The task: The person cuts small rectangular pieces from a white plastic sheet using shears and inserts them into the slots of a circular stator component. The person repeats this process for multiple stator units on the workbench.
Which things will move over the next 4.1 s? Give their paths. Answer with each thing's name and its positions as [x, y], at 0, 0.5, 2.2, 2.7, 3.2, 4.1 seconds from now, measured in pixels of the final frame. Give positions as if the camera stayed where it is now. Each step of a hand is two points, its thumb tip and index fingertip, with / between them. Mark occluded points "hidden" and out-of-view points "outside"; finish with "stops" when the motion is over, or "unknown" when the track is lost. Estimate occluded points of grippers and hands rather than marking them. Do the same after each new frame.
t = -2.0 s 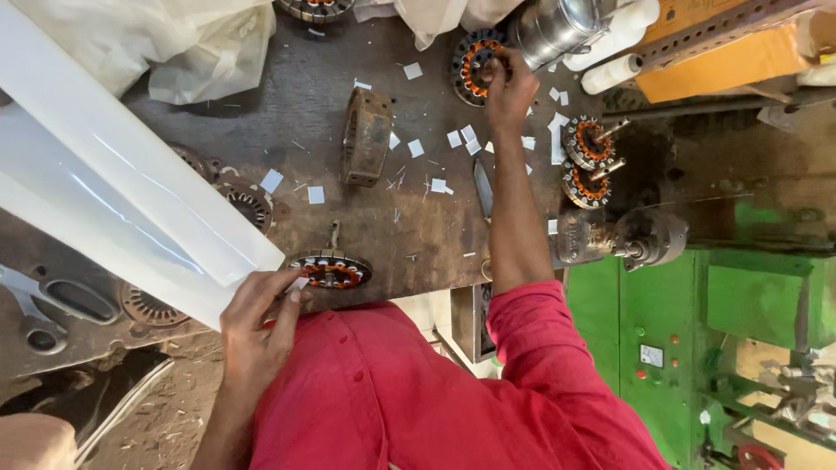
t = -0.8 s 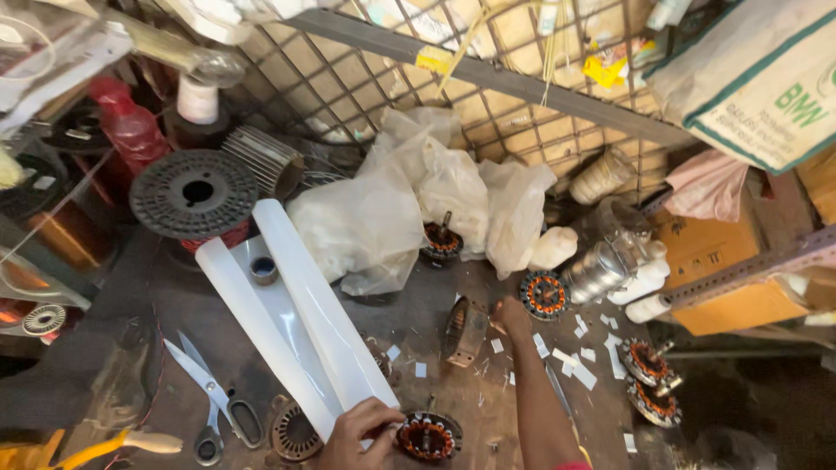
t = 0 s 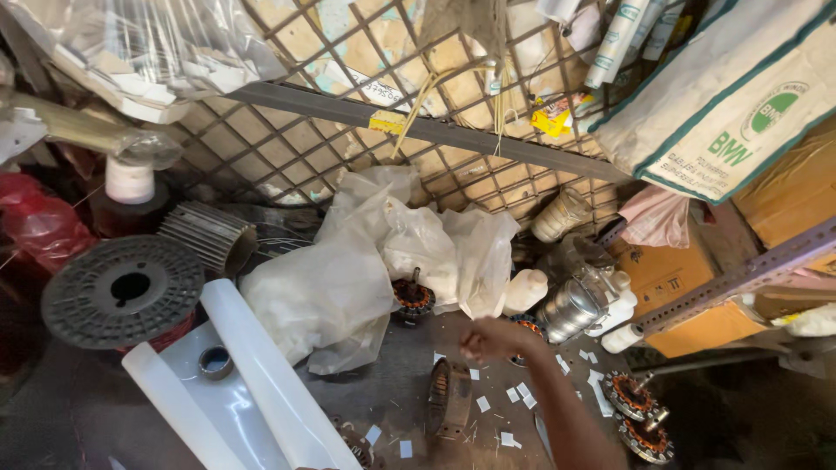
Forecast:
white plastic sheet: [559, 8] [559, 8] [559, 8] outside outside outside
left hand: [359, 464]/[364, 452] [340, 452]/[342, 439] unknown
right hand: [471, 353]/[467, 351] [378, 25]/[381, 22] [376, 139]/[378, 120] outside outside outside

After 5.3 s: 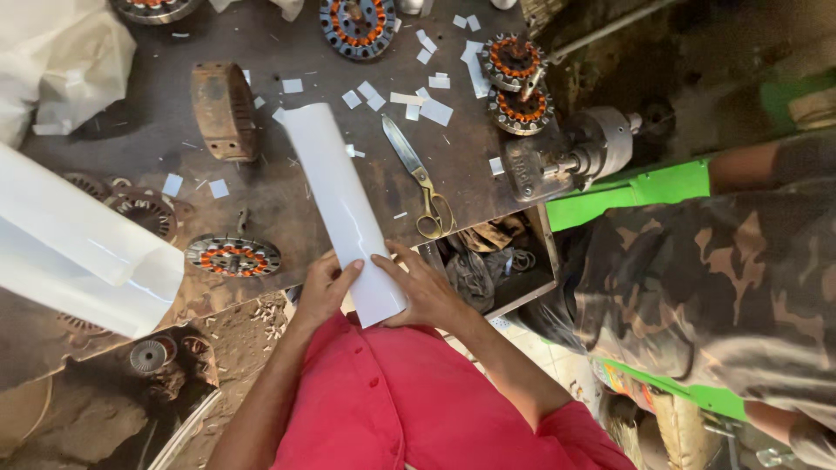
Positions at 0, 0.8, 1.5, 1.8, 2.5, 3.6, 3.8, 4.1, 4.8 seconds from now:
white plastic sheet: [344, 213] [330, 159] [355, 178] [360, 177] [382, 200] [398, 243] [398, 243] [393, 244] [383, 245]
brass-handled shears: [421, 178] [436, 181] [430, 301] [428, 302] [435, 322] [451, 348] stops
small white plastic piece: hidden hidden hidden [355, 257] [381, 264] [393, 284] stops
left hand: [356, 260]/[360, 257] [350, 232]/[355, 231] [370, 222]/[369, 244] [360, 255]/[361, 246] [375, 266]/[371, 257] [389, 289]/[382, 280] stops
right hand: [384, 323]/[373, 254] [441, 222]/[447, 217] [442, 331]/[433, 343] [426, 333]/[428, 342] [425, 343]/[429, 352] [434, 368]/[436, 376] [434, 366]/[437, 376] [434, 367]/[436, 375] [438, 363]/[427, 365]

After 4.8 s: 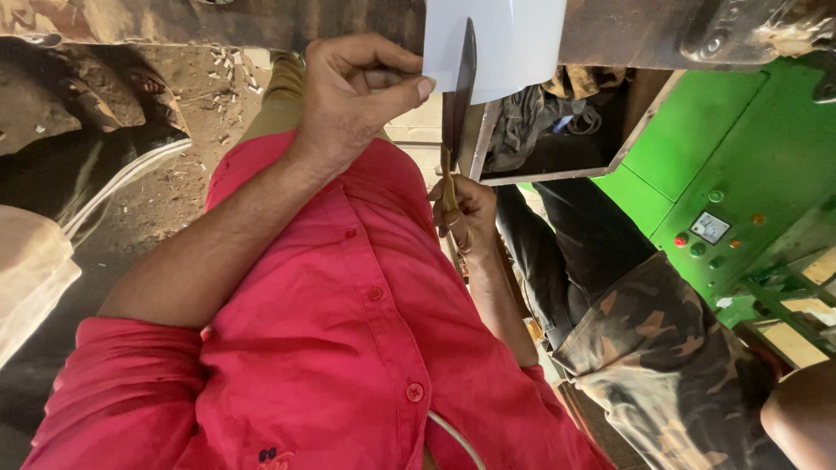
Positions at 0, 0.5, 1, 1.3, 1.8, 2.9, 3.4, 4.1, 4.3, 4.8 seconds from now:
white plastic sheet: [496, 37] [497, 38] [511, 7] [511, 7] outside outside outside outside outside outside
brass-handled shears: [448, 150] [443, 148] [446, 144] [445, 144] [444, 136] [453, 88] [442, 93] [441, 56] [440, 54] [439, 85]
small white plastic piece: [436, 82] [436, 80] [371, 77] hidden hidden hidden hidden hidden hidden hidden
left hand: [423, 85]/[419, 67] [425, 82]/[419, 63] [375, 69]/[383, 61] [396, 85]/outside [453, 36]/[431, 32] [447, 39]/outside outside outside outside outside
right hand: [454, 217]/[431, 199] [426, 199]/[430, 199] [427, 198]/[431, 202] [427, 200]/[431, 203] [423, 191]/[426, 195] [417, 152]/[424, 160] [414, 156]/[420, 166] [408, 122]/[419, 129] [409, 121]/[420, 132] [413, 143]/[423, 157]

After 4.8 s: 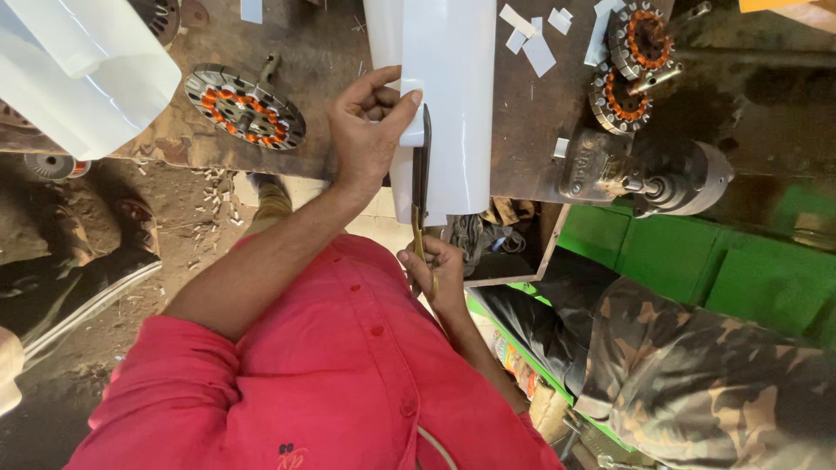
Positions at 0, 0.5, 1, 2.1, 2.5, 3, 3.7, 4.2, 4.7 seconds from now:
white plastic sheet: [435, 94] [435, 100] [444, 101] [437, 76] [426, 74] [381, 72] [355, 101] [351, 97] [377, 96]
brass-handled shears: [418, 215] [417, 198] [417, 211] [417, 166] [417, 183] [418, 166] [420, 164] [423, 154] [434, 142]
left hand: [414, 98]/[405, 71] [413, 115]/[401, 86] [410, 66]/[396, 39] [403, 74]/[387, 46] [398, 29]/outside [394, 17]/outside [394, 12]/outside [389, 13]/outside [398, 19]/outside
right hand: [401, 251]/[406, 263] [406, 236]/[404, 246] [401, 254]/[405, 260] [428, 238]/[398, 218] [426, 251]/[401, 228] [419, 239]/[403, 213] [430, 226]/[404, 198] [433, 217]/[408, 186] [444, 200]/[430, 184]

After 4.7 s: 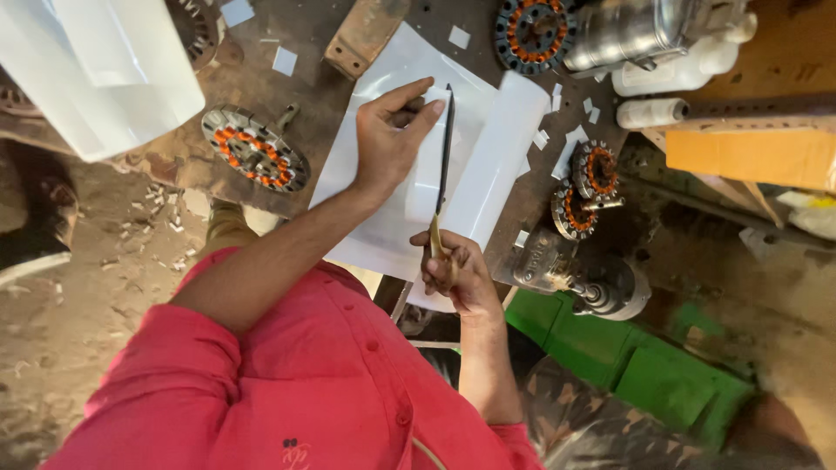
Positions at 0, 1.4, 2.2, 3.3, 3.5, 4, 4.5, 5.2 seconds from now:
white plastic sheet: [425, 170] [518, 179] [715, 32] outside outside hidden hidden hidden
brass-handled shears: [438, 211] [489, 284] [499, 224] [517, 215] [522, 220] [392, 258] [382, 271] [380, 280]
long white plastic strip: [425, 163] [363, 156] [300, 167] [427, 175] [428, 164] [423, 183] [423, 183] [418, 195]
left hand: [437, 110]/[430, 83] [422, 148]/[423, 136] [292, 145]/[294, 101] [359, 228]/[366, 225] [357, 230]/[366, 226] [277, 283]/[286, 262] [300, 261]/[301, 255] [326, 236]/[322, 227]
right hand: [437, 264]/[425, 246] [491, 287]/[511, 279] [651, 178]/[663, 180] [508, 254]/[526, 237] [511, 264]/[526, 250] [404, 297]/[411, 308] [379, 298]/[388, 308] [377, 306]/[381, 313]

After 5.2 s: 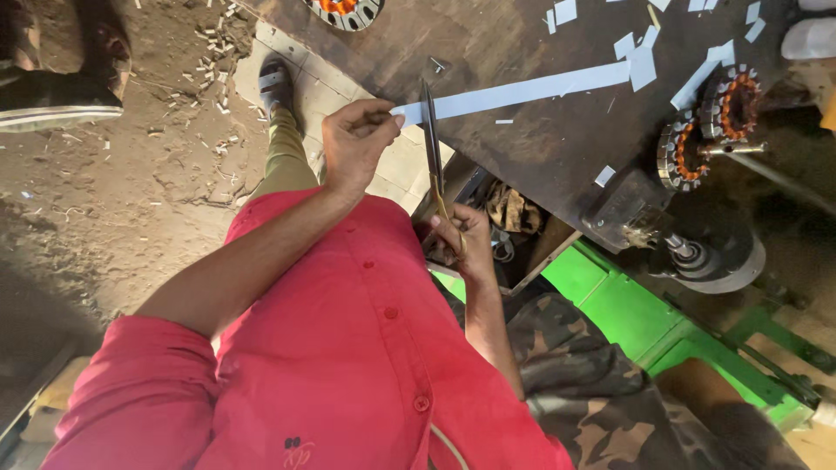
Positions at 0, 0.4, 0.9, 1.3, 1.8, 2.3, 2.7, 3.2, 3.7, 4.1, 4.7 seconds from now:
brass-handled shears: [438, 187] [446, 211] [427, 209] [420, 201] [433, 206] [433, 200] [430, 197] [422, 199] [423, 203] [419, 216] [411, 203]
small white plastic rectangle: hidden hidden hidden [399, 115] [407, 95] [429, 67] [438, 67] stops
left hand: [398, 118]/[394, 105] [399, 117]/[396, 106] [400, 116]/[396, 105] [398, 117]/[394, 106] [405, 94]/[409, 84] [411, 65]/[421, 51] [406, 130]/[415, 121] [389, 123]/[387, 114] [396, 116]/[392, 106] stops
right hand: [434, 217]/[436, 225] [451, 244]/[447, 253] [442, 248]/[433, 253] [417, 238]/[425, 246] [442, 236]/[434, 250] [439, 228]/[431, 246] [436, 230]/[434, 249] [426, 234]/[429, 252] [432, 239]/[429, 253] [435, 251]/[426, 257] [406, 242]/[415, 249]

